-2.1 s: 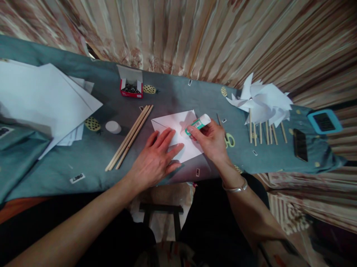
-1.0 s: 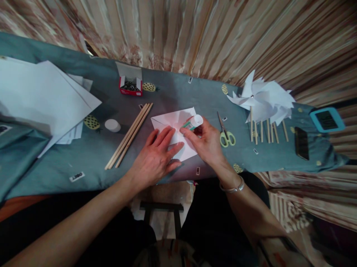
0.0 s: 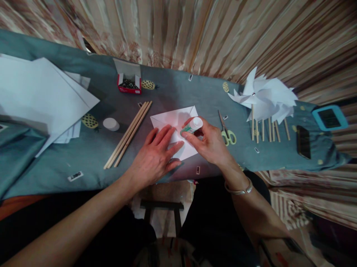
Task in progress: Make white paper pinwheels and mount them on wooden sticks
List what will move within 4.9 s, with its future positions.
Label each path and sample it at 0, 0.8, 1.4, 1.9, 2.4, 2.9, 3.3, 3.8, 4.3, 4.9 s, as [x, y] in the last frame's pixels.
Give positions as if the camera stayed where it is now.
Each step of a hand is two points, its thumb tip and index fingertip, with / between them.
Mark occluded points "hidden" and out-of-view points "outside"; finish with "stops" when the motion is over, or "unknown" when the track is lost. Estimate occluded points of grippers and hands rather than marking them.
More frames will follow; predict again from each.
green and white glue stick: [191, 126] [196, 128] [196, 125] [195, 122] [192, 122] [187, 126] [226, 115] [196, 125] [180, 137] [174, 145]
white glue stick cap: [111, 124] [111, 124] [111, 124] [111, 124] [111, 124] [111, 124] [111, 124] [109, 124] [133, 137] [146, 142]
left hand: [180, 162]/[183, 144] [180, 162]/[182, 145] [180, 161]/[182, 144] [180, 161]/[182, 144] [179, 162]/[182, 144] [179, 162]/[182, 143] [179, 162]/[183, 143] [112, 128]/[113, 110] [131, 145]/[126, 128] [148, 152]/[142, 135]
right hand: [182, 134]/[184, 127] [188, 136]/[188, 129] [189, 133]/[188, 125] [186, 130]/[187, 123] [183, 129]/[185, 125] [179, 134]/[181, 129] [220, 117]/[220, 114] [203, 125]/[199, 119] [187, 141]/[182, 132] [182, 148]/[177, 139]

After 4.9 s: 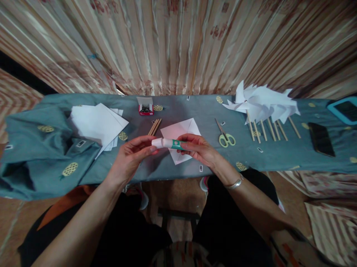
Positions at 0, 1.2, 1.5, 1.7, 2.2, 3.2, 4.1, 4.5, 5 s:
green and white glue stick: [176, 145] [131, 132] [133, 138] stops
white glue stick cap: [157, 143] [119, 142] [123, 147] stops
left hand: [158, 148]/[155, 139] [129, 141]/[123, 138] [129, 148]/[125, 141] [156, 159]/[154, 149] [182, 160]/[183, 155] [188, 159]/[190, 149] [189, 163]/[196, 153] stops
right hand: [181, 146]/[178, 141] [193, 135]/[191, 132] [200, 138]/[197, 135] [202, 144]/[196, 140] [200, 153]/[196, 145] [196, 153]/[193, 154] [195, 149]/[196, 153] stops

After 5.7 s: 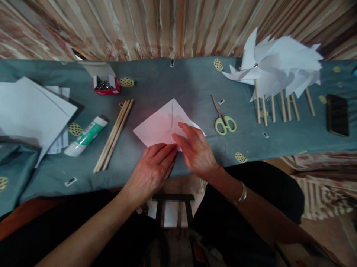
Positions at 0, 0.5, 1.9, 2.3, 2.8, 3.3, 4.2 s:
white paper square with diagonal cuts (pinwheel): [172, 132] [172, 133] [172, 146] [174, 146] [173, 147] [172, 149] [178, 149]
left hand: [174, 162]/[179, 150] [174, 162]/[179, 150] [151, 153]/[152, 134] [149, 151]/[152, 131] [149, 152]/[151, 133] [148, 154]/[149, 133] [156, 149]/[154, 125]
right hand: [182, 145]/[171, 138] [181, 144]/[171, 138] [197, 153]/[197, 133] [202, 154]/[198, 129] [186, 163]/[173, 145] [196, 152]/[189, 132] [195, 140]/[191, 126]

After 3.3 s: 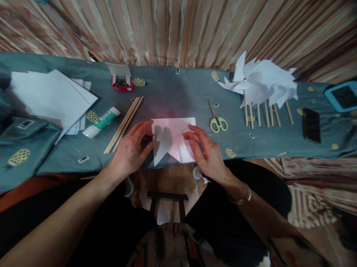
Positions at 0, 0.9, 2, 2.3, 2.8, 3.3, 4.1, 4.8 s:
white paper square with diagonal cuts (pinwheel): [173, 139] [178, 142] [182, 124] [179, 128] [180, 132] [178, 128] stops
left hand: [153, 141]/[155, 124] [159, 138]/[160, 118] [173, 149]/[178, 140] [175, 149]/[180, 142] [160, 134]/[156, 117] [167, 153]/[171, 137] [170, 157]/[173, 146] [172, 155]/[173, 146]
right hand: [193, 141]/[188, 124] [192, 135]/[190, 123] [194, 141]/[196, 132] [194, 145]/[193, 136] [198, 143]/[194, 136] [193, 136]/[184, 120] [179, 155]/[174, 133] [186, 141]/[186, 123]

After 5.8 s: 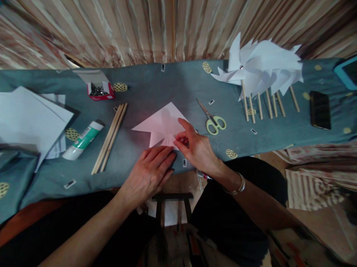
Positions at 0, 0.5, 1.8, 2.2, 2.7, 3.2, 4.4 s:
white paper square with diagonal cuts (pinwheel): [168, 132] [168, 132] [168, 133] [168, 133] [168, 132] [167, 131] [163, 127]
left hand: [173, 168]/[176, 156] [173, 168]/[177, 156] [173, 169]/[176, 156] [174, 169]/[176, 155] [175, 171]/[175, 158] [173, 170]/[175, 156] [141, 146]/[142, 130]
right hand: [176, 142]/[176, 120] [176, 142]/[173, 121] [176, 142]/[166, 127] [174, 145]/[163, 129] [172, 145]/[162, 135] [188, 124]/[183, 107] [183, 131]/[189, 118]

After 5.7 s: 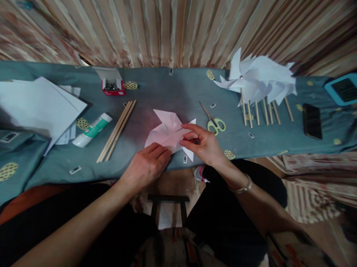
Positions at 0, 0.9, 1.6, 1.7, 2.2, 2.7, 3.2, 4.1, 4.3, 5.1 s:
white paper square with diagonal cuts (pinwheel): [170, 134] [169, 134] [168, 134] [168, 134] [168, 134] [168, 134] [168, 134] [169, 135] [172, 133] [173, 141]
left hand: [169, 158]/[172, 155] [169, 161]/[175, 154] [168, 160]/[175, 151] [168, 162]/[177, 153] [169, 161]/[175, 153] [169, 160]/[175, 154] [170, 161]/[175, 154] [168, 158]/[173, 152] [159, 150]/[165, 146] [172, 166]/[173, 164]
right hand: [180, 143]/[179, 128] [175, 142]/[172, 126] [175, 140]/[171, 126] [175, 140]/[171, 126] [174, 139]/[171, 126] [175, 141]/[167, 127] [176, 149]/[164, 137] [190, 125]/[185, 112] [192, 129]/[189, 116] [197, 145]/[195, 128]

